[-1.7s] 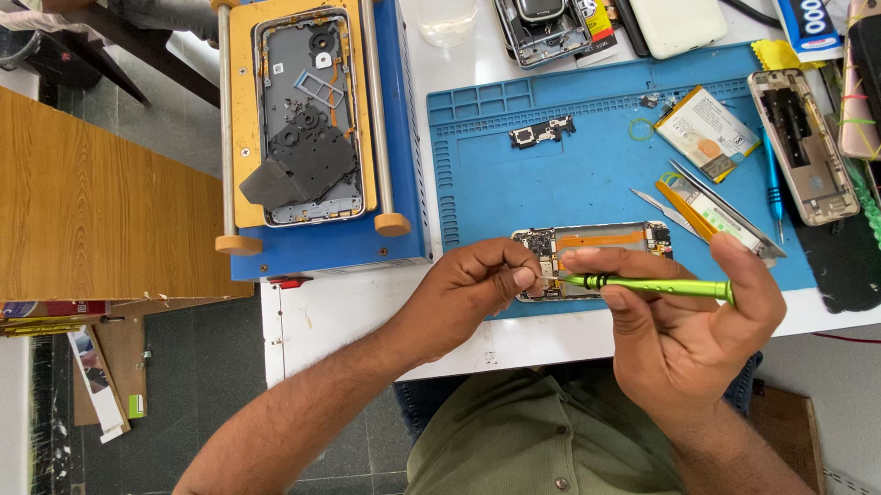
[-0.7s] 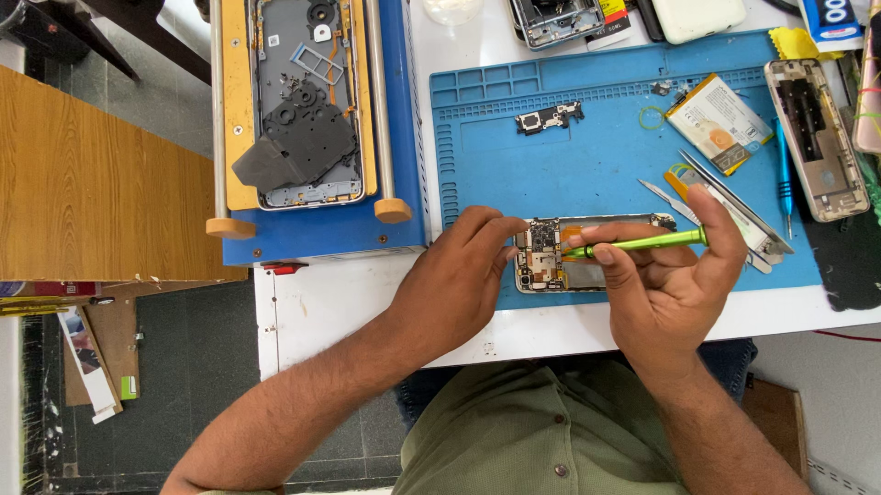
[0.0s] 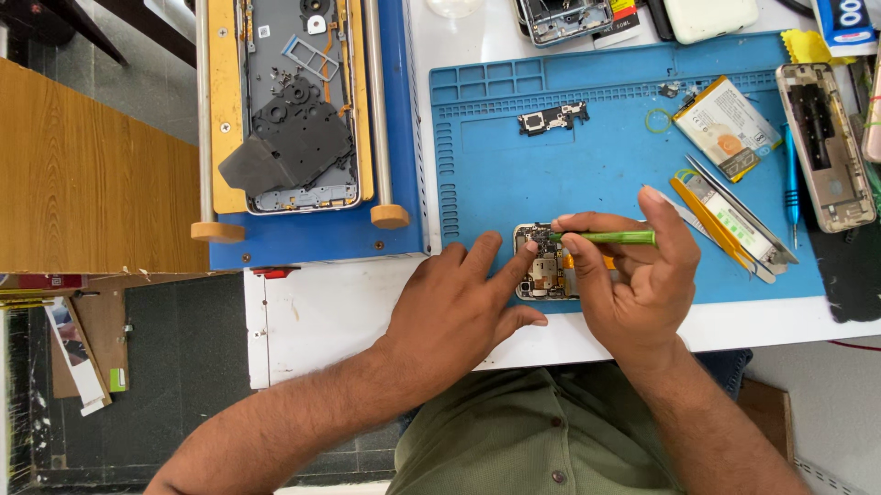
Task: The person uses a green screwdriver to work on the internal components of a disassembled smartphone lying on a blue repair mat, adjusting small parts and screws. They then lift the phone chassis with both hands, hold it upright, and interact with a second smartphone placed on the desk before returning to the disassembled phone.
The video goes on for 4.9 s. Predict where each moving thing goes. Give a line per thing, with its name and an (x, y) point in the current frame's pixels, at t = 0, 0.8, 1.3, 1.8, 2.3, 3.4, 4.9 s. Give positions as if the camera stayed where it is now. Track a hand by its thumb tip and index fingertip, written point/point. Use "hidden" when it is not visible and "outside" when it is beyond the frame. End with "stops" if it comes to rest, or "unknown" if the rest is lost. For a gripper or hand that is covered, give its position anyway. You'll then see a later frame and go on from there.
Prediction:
green screwdriver: (603, 238) (556, 219) (556, 210) (601, 194) (575, 204) (562, 209) (564, 212)
left hand: (540, 326)/(529, 248) (545, 329)/(532, 247) (544, 326)/(529, 250) (544, 323)/(533, 243) (542, 324)/(527, 247) (537, 319)/(522, 254) (532, 307)/(513, 218)
right hand: (577, 240)/(641, 196) (555, 226)/(543, 181) (546, 230)/(555, 174) (547, 216)/(545, 172) (532, 225)/(622, 129) (538, 224)/(562, 165) (540, 223)/(563, 169)

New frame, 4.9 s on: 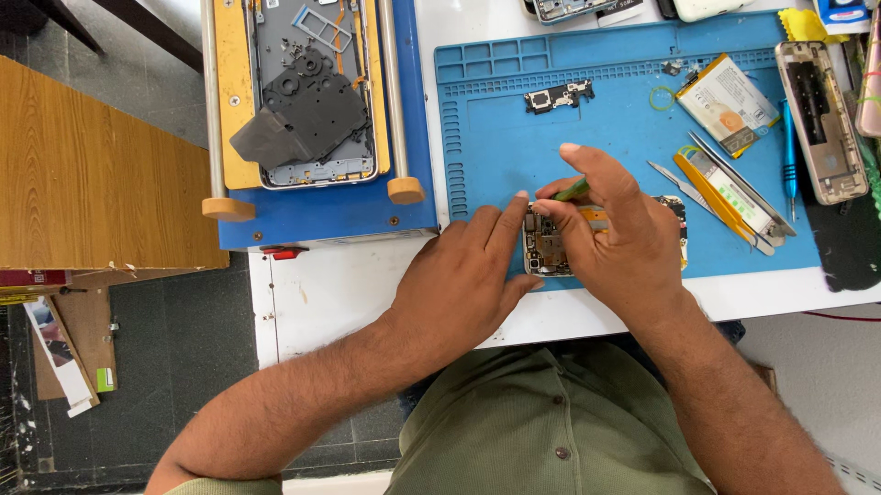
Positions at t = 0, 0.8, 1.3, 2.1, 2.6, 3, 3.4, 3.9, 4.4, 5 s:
green screwdriver: (570, 193) (581, 193) (880, 248) (800, 191) (795, 183) (771, 201) (576, 203) (572, 219) (625, 221) (650, 270)
left hand: (537, 289)/(517, 201) (528, 281)/(526, 214) (524, 288)/(523, 223) (523, 288)/(522, 223) (522, 289)/(521, 225) (536, 282)/(533, 239) (540, 251)/(548, 241) (537, 233)/(533, 245) stops
right hand: (544, 205)/(570, 149) (562, 208)/(607, 131) (875, 237)/(856, 226) (778, 239)/(789, 227) (776, 237)/(794, 233) (758, 241)/(754, 264) (553, 255)/(565, 236) (545, 246)/(556, 237) (569, 254)/(580, 224) (602, 273)/(738, 278)

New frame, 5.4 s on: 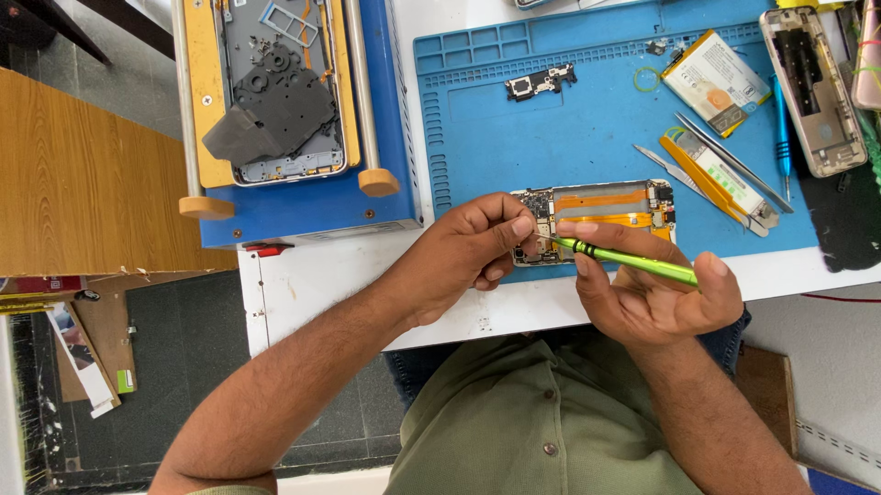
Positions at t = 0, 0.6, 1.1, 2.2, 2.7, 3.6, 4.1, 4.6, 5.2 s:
green screwdriver: (626, 258) (630, 257) (650, 229) (571, 262) (567, 257) (559, 248) (558, 250) (551, 251) (867, 194)
left hand: (524, 215)/(529, 236) (526, 218)/(531, 238) (528, 227)/(537, 196) (520, 236)/(531, 186) (521, 236)/(532, 188) (521, 239)/(526, 193) (519, 238)/(522, 198) (519, 240)/(522, 199) (513, 240)/(515, 204)
right hand: (582, 257)/(687, 255) (584, 257)/(693, 251) (605, 239)/(734, 204) (561, 273)/(589, 240) (529, 265)/(525, 221) (542, 259)/(555, 194) (530, 268)/(559, 202) (532, 260)/(544, 207) (799, 206)/(807, 187)

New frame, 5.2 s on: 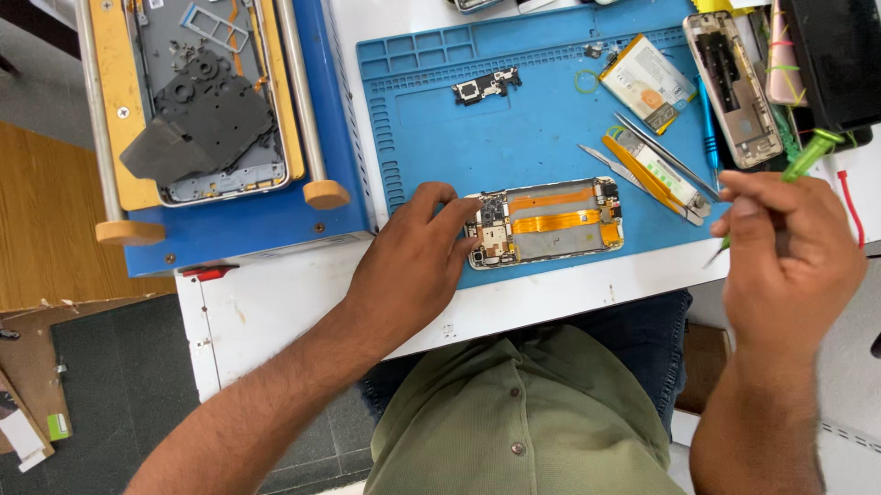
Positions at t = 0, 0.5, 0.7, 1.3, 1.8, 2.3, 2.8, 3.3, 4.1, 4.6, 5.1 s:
green screwdriver: (785, 182) (742, 185) (745, 182) (752, 179) (634, 146) (598, 117) (575, 130) (565, 139) (558, 139) stops
left hand: (472, 243)/(472, 207) (472, 244)/(470, 206) (474, 244)/(473, 205) (475, 246)/(475, 207) (479, 247)/(476, 207) (481, 246)/(478, 208) (479, 249)/(476, 207) (511, 265)/(495, 193) (508, 265)/(492, 193) (512, 266)/(477, 174) (509, 261)/(471, 189)
right hand: (729, 196)/(734, 178) (696, 207)/(710, 202) (701, 205)/(710, 199) (718, 195)/(720, 196) (605, 172)/(610, 165) (579, 152)/(589, 149) (551, 171)/(557, 162) (545, 180)/(549, 171) (538, 178)/(543, 172) stops

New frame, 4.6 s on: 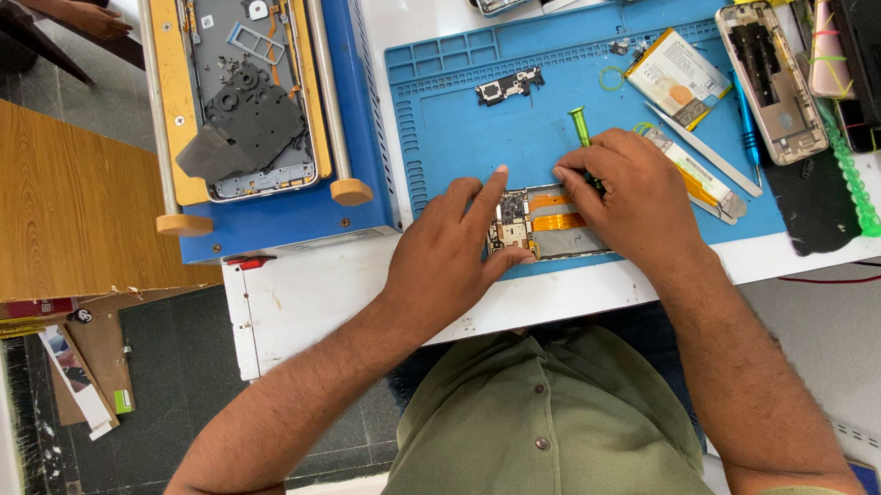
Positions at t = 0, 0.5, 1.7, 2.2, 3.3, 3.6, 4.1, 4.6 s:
left hand: (534, 264)/(500, 173) (531, 259)/(495, 188) (493, 195)/(499, 174) (507, 190)/(495, 190) (504, 192)/(503, 188) (503, 195)/(500, 191) (502, 194)/(499, 191) (503, 179)/(506, 174)

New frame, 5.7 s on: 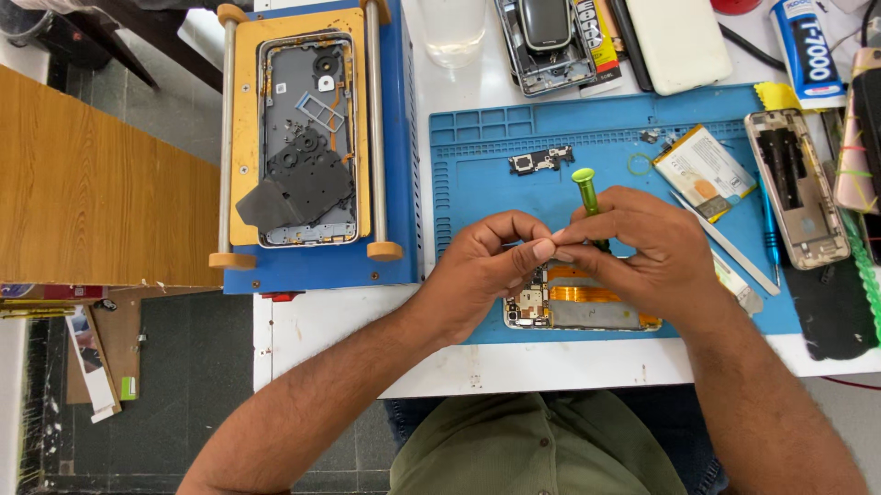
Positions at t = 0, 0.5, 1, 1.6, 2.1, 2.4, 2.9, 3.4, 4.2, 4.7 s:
green screwdriver: (591, 202) (659, 222) (676, 242) (674, 239) (659, 237) (656, 235) (659, 231) (834, 179) (628, 178) (636, 174)
left hand: (542, 244)/(547, 249) (531, 235)/(547, 251) (533, 236)/(546, 256) (530, 233)/(542, 245) (520, 220)/(530, 240) (523, 220)/(533, 242) (522, 221)/(536, 217) (524, 245)/(541, 215) (538, 245)/(552, 235) (546, 255)/(551, 244)
right hand: (561, 256)/(564, 231) (630, 242)/(793, 170) (640, 253)/(770, 193) (636, 249)/(754, 190) (621, 245)/(726, 186) (618, 244)/(726, 184) (622, 240)/(730, 179) (761, 188)/(822, 164) (633, 223)/(635, 222) (625, 234)/(624, 225)

